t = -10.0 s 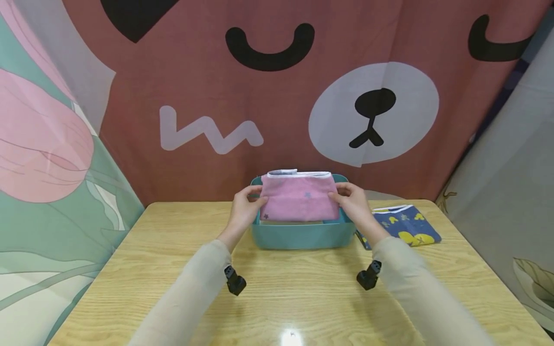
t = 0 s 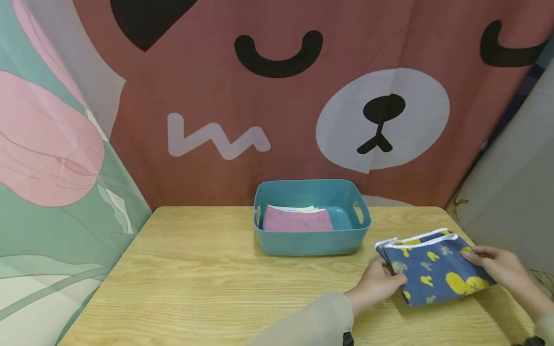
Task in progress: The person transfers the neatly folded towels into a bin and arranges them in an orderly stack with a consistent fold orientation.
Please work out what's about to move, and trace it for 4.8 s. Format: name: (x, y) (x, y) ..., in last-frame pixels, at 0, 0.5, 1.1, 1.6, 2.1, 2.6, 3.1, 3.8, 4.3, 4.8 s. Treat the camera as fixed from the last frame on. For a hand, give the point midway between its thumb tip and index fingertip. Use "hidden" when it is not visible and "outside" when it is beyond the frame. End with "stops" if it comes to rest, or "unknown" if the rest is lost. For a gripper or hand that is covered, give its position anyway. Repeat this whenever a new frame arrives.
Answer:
blue towel with yellow pattern: (436, 268) (436, 279) (422, 287) (402, 286) (385, 282) (363, 276) (344, 271) (324, 264) (319, 249) (316, 240)
left hand: (406, 273) (402, 288) (386, 295) (360, 297) (343, 294) (321, 287) (300, 277) (280, 265) (276, 251) (271, 242)
right hand: (474, 248) (474, 259) (458, 271) (440, 270) (426, 266) (408, 264) (389, 262) (372, 254) (366, 243) (362, 235)

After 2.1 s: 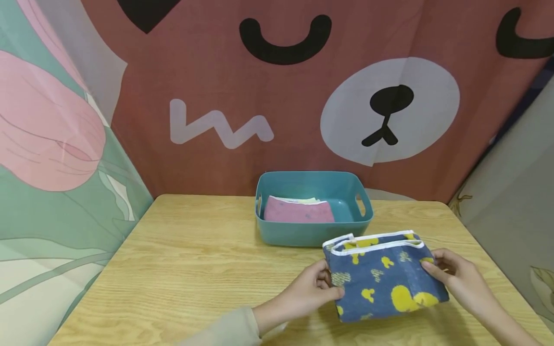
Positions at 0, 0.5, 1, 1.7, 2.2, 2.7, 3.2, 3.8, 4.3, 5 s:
blue towel with yellow pattern: (386, 276) (364, 269) (345, 263) (325, 256) (320, 241) (317, 232) (315, 220) (316, 204) (317, 197) (316, 192)
left hand: (343, 286) (321, 279) (301, 268) (281, 256) (278, 242) (273, 233) (271, 218) (273, 202) (277, 194) (277, 186)
right hand: (427, 261) (410, 258) (391, 256) (373, 248) (368, 237) (365, 228) (362, 217) (364, 202) (365, 192) (359, 187)

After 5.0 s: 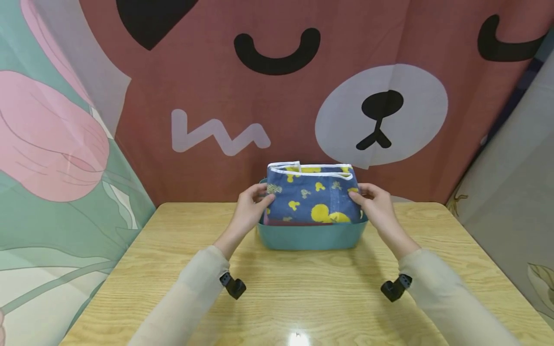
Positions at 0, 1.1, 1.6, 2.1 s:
blue towel with yellow pattern: (312, 195) (305, 200) (305, 204) (304, 205)
left hand: (274, 190) (270, 201) (271, 206) (271, 206)
right hand: (354, 189) (345, 195) (344, 200) (340, 201)

